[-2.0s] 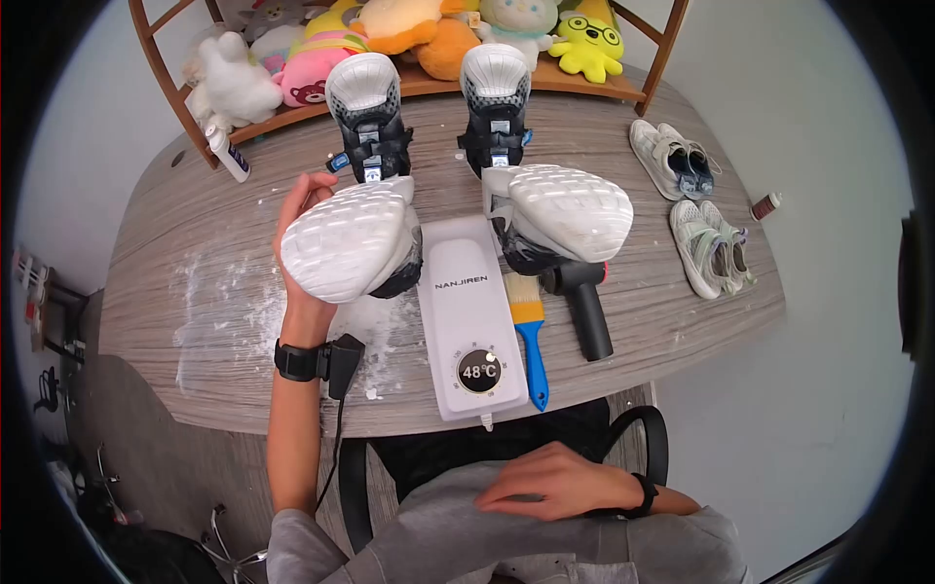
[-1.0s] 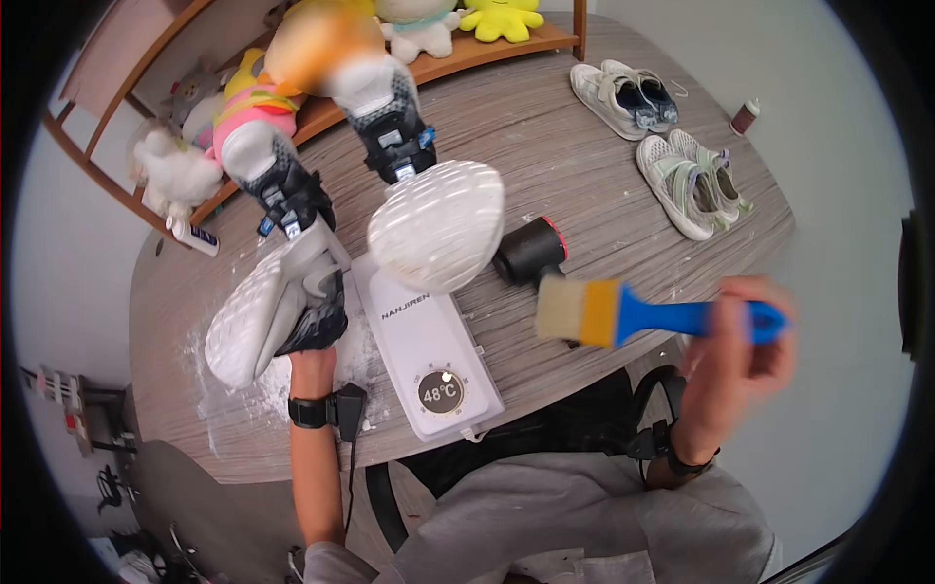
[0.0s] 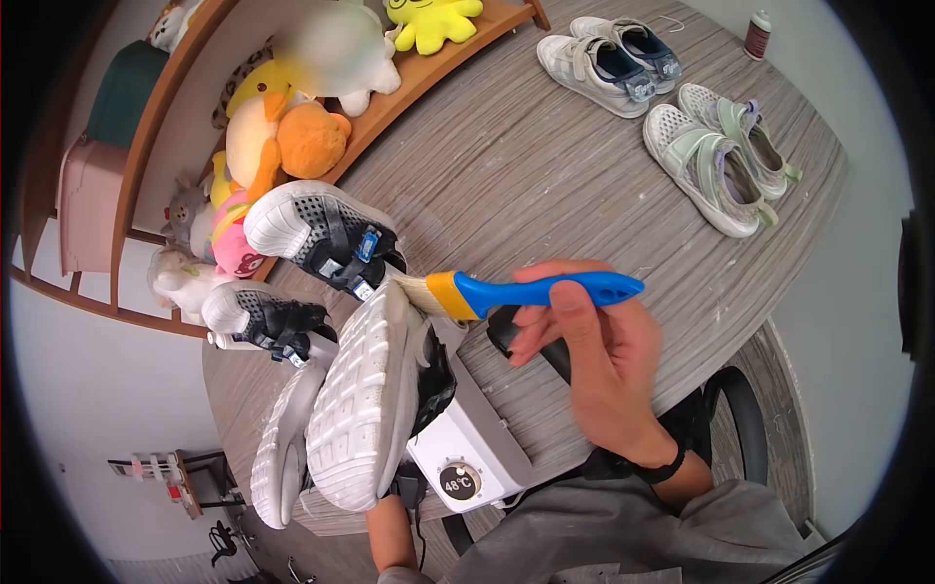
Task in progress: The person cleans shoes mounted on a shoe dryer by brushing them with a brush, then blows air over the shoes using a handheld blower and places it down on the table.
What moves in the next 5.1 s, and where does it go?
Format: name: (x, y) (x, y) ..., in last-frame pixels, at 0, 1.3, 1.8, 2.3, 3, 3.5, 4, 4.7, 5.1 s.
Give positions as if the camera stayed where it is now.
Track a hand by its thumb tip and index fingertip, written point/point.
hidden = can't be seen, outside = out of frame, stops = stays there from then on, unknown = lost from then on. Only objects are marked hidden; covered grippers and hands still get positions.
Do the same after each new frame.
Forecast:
blue-handled paintbrush: (504, 295) (582, 452) (537, 413) (544, 554) (541, 440) (566, 566) (515, 473) (490, 570) (455, 511)
left hand: (378, 396)/(366, 373) (369, 389)/(368, 360) (360, 387)/(365, 357) (357, 389)/(367, 360) (324, 390)/(354, 348) unknown
right hand: (559, 295)/(524, 276) (672, 522)/(642, 473) (614, 432)/(585, 403) outside/(641, 557) (592, 468)/(589, 437) outside/(656, 566) (530, 494)/(529, 486) outside (481, 545)/(491, 530)

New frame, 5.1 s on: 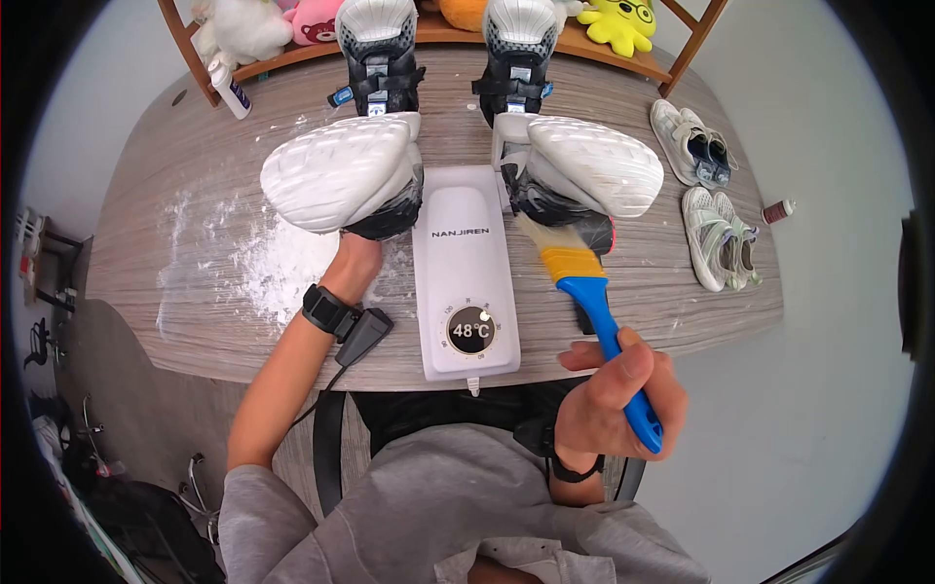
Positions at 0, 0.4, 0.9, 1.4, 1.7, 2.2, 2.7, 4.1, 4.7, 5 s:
blue-handled paintbrush: (595, 307) (648, 314) (541, 316) (651, 342) (507, 290) (624, 369) (468, 265) (497, 192) (504, 226) (506, 325)
left hand: (361, 163)/(392, 149) (352, 163)/(384, 150) (351, 180)/(374, 162) (372, 154)/(386, 135) (372, 159)/(380, 139) (372, 155)/(377, 142) (377, 159)/(381, 142) (391, 225)/(390, 196) (404, 215)/(405, 188) (399, 203)/(402, 176)
right hand: (625, 343)/(622, 337) (644, 456)/(676, 380) (525, 452)/(584, 380) (626, 501)/(684, 445) (490, 378)/(522, 349) (608, 523)/(673, 485) (441, 255)/(453, 232) (505, 256)/(528, 209) (537, 323)/(545, 265) (562, 435)/(571, 371)

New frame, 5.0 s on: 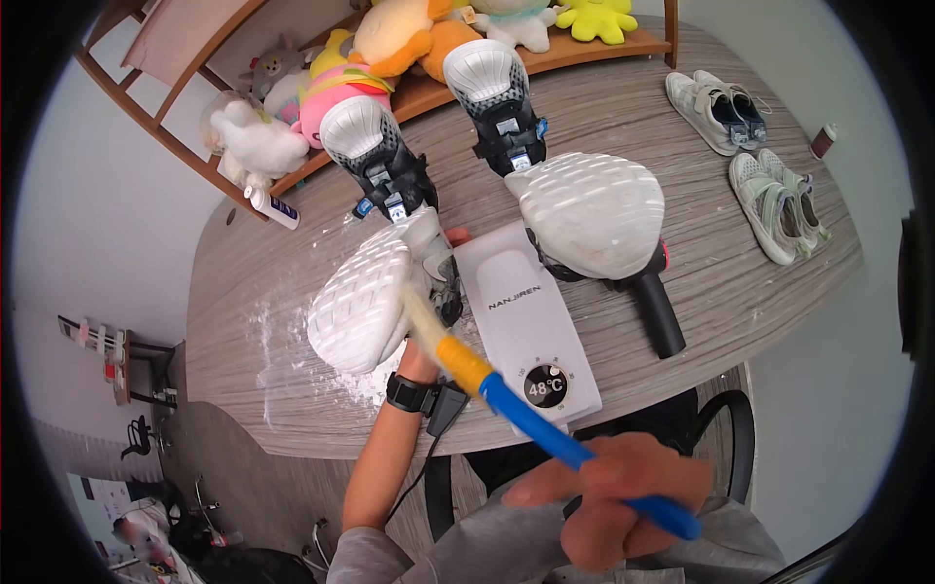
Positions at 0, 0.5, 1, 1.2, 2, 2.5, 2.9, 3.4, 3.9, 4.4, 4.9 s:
blue-handled paintbrush: (519, 412) (547, 307) (533, 371) (528, 425) (525, 368) (529, 461) (502, 373) (508, 402) (450, 459) (437, 413) (499, 493)
left hand: (452, 279)/(449, 251) (446, 292)/(450, 265) (424, 290)/(435, 264) unknown
right hand: (582, 499)/(581, 446) (579, 377)/(574, 340) (588, 448)/(580, 400) (596, 510)/(603, 453) (558, 429)/(570, 381) (563, 514)/(578, 471) (506, 447)/(534, 386) (603, 479)/(522, 413) (459, 526)/(494, 511) (461, 487)/(497, 468) outside/(449, 574)

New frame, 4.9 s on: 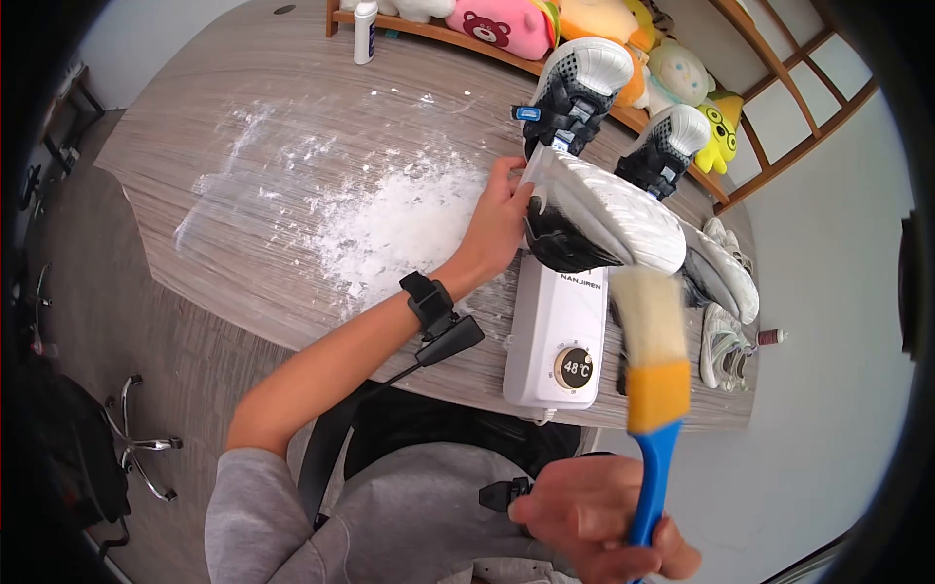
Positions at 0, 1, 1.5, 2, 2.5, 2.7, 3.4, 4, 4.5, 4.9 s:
blue-handled paintbrush: (657, 435) (631, 437) (543, 322) (504, 344) (586, 369) (670, 436) (550, 269) (815, 458) (795, 188) (735, 149)
left hand: (530, 180)/(529, 162) (532, 183)/(529, 170) (532, 182)/(528, 166) (534, 187)/(529, 171) (534, 187)/(528, 169) (533, 185)/(528, 168) (533, 184)/(532, 167) (531, 181)/(532, 164) (558, 199)/(554, 175) (572, 186)/(568, 168)
right hand: (617, 577)/(582, 529) (587, 577)/(578, 491) (484, 436)/(596, 413) (429, 429)/(478, 423) (564, 533)/(593, 453) (659, 541)/(626, 479) (501, 338)/(561, 350) (788, 555)/(761, 530) (844, 187)/(833, 182) (767, 134)/(756, 138)

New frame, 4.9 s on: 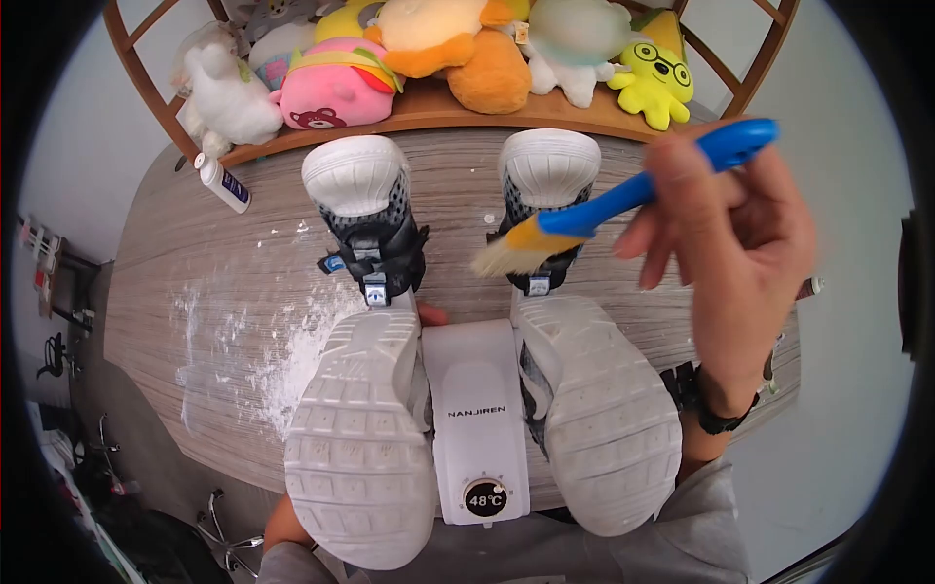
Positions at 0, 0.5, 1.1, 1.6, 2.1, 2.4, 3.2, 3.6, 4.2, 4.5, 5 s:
blue-handled paintbrush: (602, 209) (591, 240) (660, 191) (742, 162) (643, 242) (670, 225) (698, 206) (663, 212) (741, 160) (670, 214) (672, 179)
left hand: (454, 280)/(449, 251) (446, 276)/(444, 249) (459, 283)/(459, 254) (470, 268)/(473, 240) (493, 264)/(498, 238) (486, 270)/(491, 244) (513, 263)/(520, 241) (524, 267)/(531, 245) (541, 273)/(548, 254) (562, 281)/(568, 263) (562, 283)/(568, 266)
right hand: (673, 137)/(660, 140) (601, 195)/(629, 195) (725, 212)/(749, 167) (863, 187)/(824, 149) (665, 220)/(676, 226) (701, 206)/(698, 208) (725, 180)/(721, 182) (685, 205)/(684, 201) (784, 208)/(750, 210) (695, 180)/(683, 194) (695, 171)/(679, 178)

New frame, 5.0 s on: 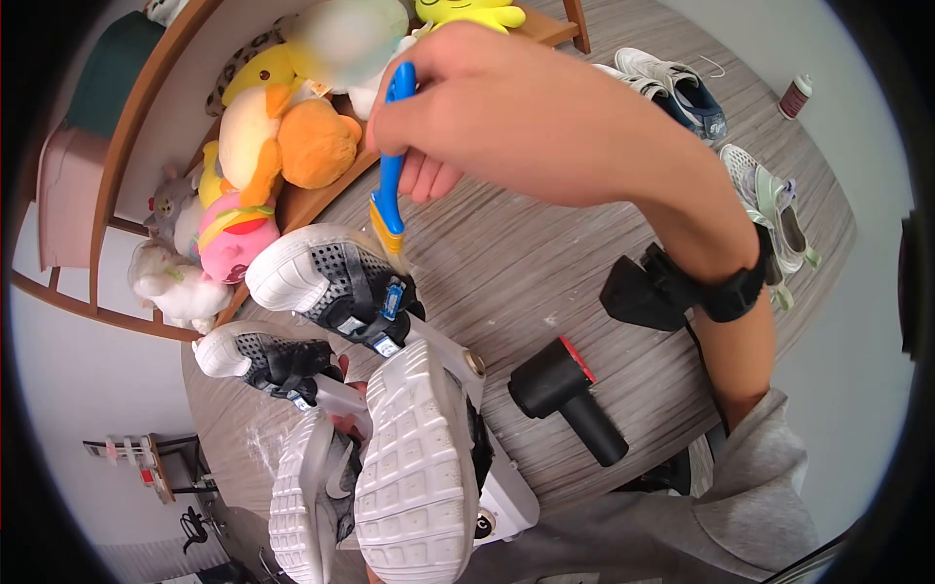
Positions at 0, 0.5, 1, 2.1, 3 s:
blue-handled paintbrush: (390, 175) (241, 169) (190, 381) (220, 392) (244, 392)
left hand: (444, 308)/(456, 277) (404, 337)/(418, 304) (360, 419)/(368, 384) (335, 413)/(344, 389) (332, 413)/(340, 383)
right hand: (396, 145)/(422, 149) (366, 122)/(380, 101) (144, 401)/(153, 342) (201, 398)/(204, 367) (247, 398)/(236, 385)

